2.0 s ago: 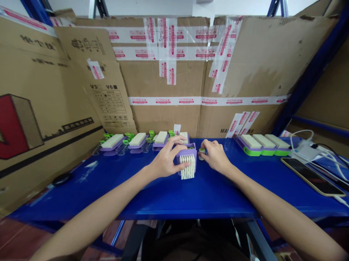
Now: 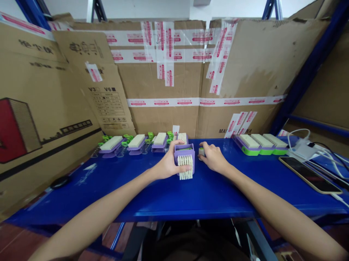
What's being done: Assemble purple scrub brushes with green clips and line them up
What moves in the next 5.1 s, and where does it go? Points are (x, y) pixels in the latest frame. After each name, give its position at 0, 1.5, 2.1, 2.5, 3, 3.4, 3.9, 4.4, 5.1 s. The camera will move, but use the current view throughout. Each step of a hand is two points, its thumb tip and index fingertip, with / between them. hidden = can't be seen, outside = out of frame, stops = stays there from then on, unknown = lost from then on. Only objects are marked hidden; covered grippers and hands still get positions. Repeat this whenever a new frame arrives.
left hand: (192, 169)/(184, 144) (194, 167)/(187, 148) (194, 169)/(189, 150) (194, 170)/(189, 150) (193, 165)/(190, 147) (193, 164)/(190, 148) (192, 163)/(187, 151) (192, 169)/(186, 152) (193, 166)/(188, 150)

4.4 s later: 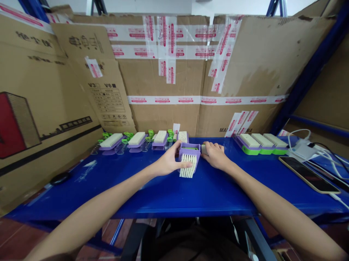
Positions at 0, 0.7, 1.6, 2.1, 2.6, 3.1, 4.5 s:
left hand: (193, 167)/(187, 150) (194, 165)/(189, 148) (194, 167)/(188, 149) (194, 167)/(189, 148) (195, 170)/(192, 149) (195, 169)/(193, 148) (190, 173)/(190, 148)
right hand: (202, 154)/(203, 145) (202, 154)/(203, 146) (202, 154)/(204, 148) (202, 150)/(203, 145) (205, 143)/(203, 146) (196, 154)/(194, 152) (196, 149)/(192, 148)

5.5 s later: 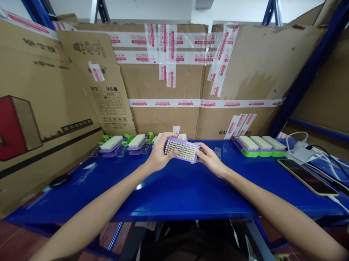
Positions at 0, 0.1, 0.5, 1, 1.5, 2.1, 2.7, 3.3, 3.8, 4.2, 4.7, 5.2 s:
left hand: (179, 151)/(177, 137) (186, 164)/(180, 138) (184, 155)/(174, 134) (185, 159)/(175, 138) (186, 164)/(179, 140) (188, 167)/(181, 143) (187, 166)/(181, 141) (183, 159)/(173, 135) (180, 161)/(173, 136) (186, 164)/(178, 134) (187, 160)/(179, 138) (189, 164)/(178, 138)
right hand: (194, 150)/(191, 146) (197, 146)/(193, 144) (196, 143)/(193, 148) (194, 146)/(189, 152) (193, 147)/(190, 153) (200, 144)/(196, 154) (199, 143)/(198, 154) (191, 149)/(190, 158) (187, 155)/(187, 164) (190, 150)/(187, 155) (194, 148)/(188, 155) (195, 147)/(187, 157)

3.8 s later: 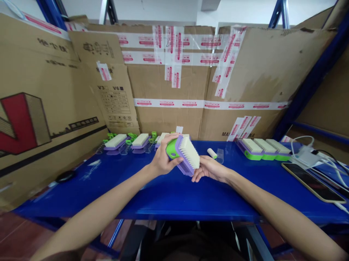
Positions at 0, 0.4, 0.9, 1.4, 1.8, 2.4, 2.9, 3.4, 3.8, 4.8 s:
purple scrub brush with green end: (183, 153) (184, 150) (183, 149) (184, 149) (184, 150) (182, 145) (180, 143) (179, 143) stops
left hand: (184, 161)/(177, 136) (189, 165)/(182, 134) (191, 160)/(182, 138) (192, 165)/(181, 139) (192, 167)/(182, 139) (189, 158)/(180, 137) (186, 154)/(177, 138) (184, 151)/(176, 136) (183, 150)/(175, 135) (181, 145)/(176, 136)
right hand: (190, 156)/(189, 164) (193, 151)/(190, 156) (197, 149)/(191, 156) (197, 148)/(189, 158) (199, 145)/(190, 157) (200, 143)/(192, 155) (207, 138)/(195, 146) (209, 138)/(194, 145) (211, 137)/(195, 144) (207, 139)/(194, 147)

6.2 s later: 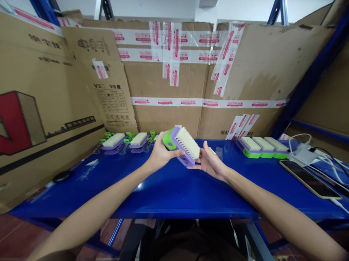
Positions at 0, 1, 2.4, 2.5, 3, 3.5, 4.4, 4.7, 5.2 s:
purple scrub brush with green end: (182, 145) (182, 143) (177, 139) (177, 140) (182, 145) (176, 141) (175, 139) (179, 138) (183, 140)
green clip with metal spring: hidden hidden hidden hidden (198, 162) (202, 174) stops
left hand: (187, 155)/(176, 132) (187, 156)/(175, 130) (181, 145)/(171, 129) (182, 146)/(171, 129) (189, 155)/(177, 134) (169, 132)/(174, 133) (168, 129)/(171, 130) (180, 140)/(169, 129) (181, 143)/(175, 131)
right hand: (203, 140)/(187, 149) (205, 137)/(194, 145) (205, 138)/(194, 147) (204, 139)/(192, 149) (195, 146)/(194, 154) (198, 144)/(196, 150) (186, 166)/(183, 164) (192, 150)/(191, 156) (192, 151)/(193, 150)

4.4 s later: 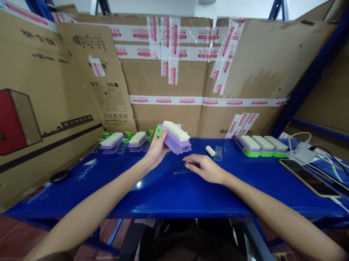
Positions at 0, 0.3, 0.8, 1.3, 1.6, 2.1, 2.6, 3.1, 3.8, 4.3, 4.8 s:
purple scrub brush with green end: (174, 137) (179, 136) (182, 138) (179, 142) (186, 152) (189, 151) (185, 140) (187, 145) (186, 145) (185, 148) (184, 150)
left hand: (167, 127)/(170, 129) (179, 138)/(168, 128) (180, 142)/(174, 129) (177, 139)/(180, 133) (190, 161)/(186, 142) (189, 163)/(188, 142) (177, 137)/(173, 130) (183, 149)/(177, 128) (178, 150)/(188, 136) (179, 153)/(187, 139) (181, 157)/(189, 142)
right hand: (185, 165)/(182, 162) (192, 149)/(190, 155) (191, 150)/(192, 148) (188, 158)/(194, 136) (188, 161)/(191, 139) (196, 146)/(195, 146) (194, 148)/(195, 136) (189, 156)/(199, 137) (189, 157)/(196, 138) (189, 157)/(194, 139) (189, 159)/(192, 139)

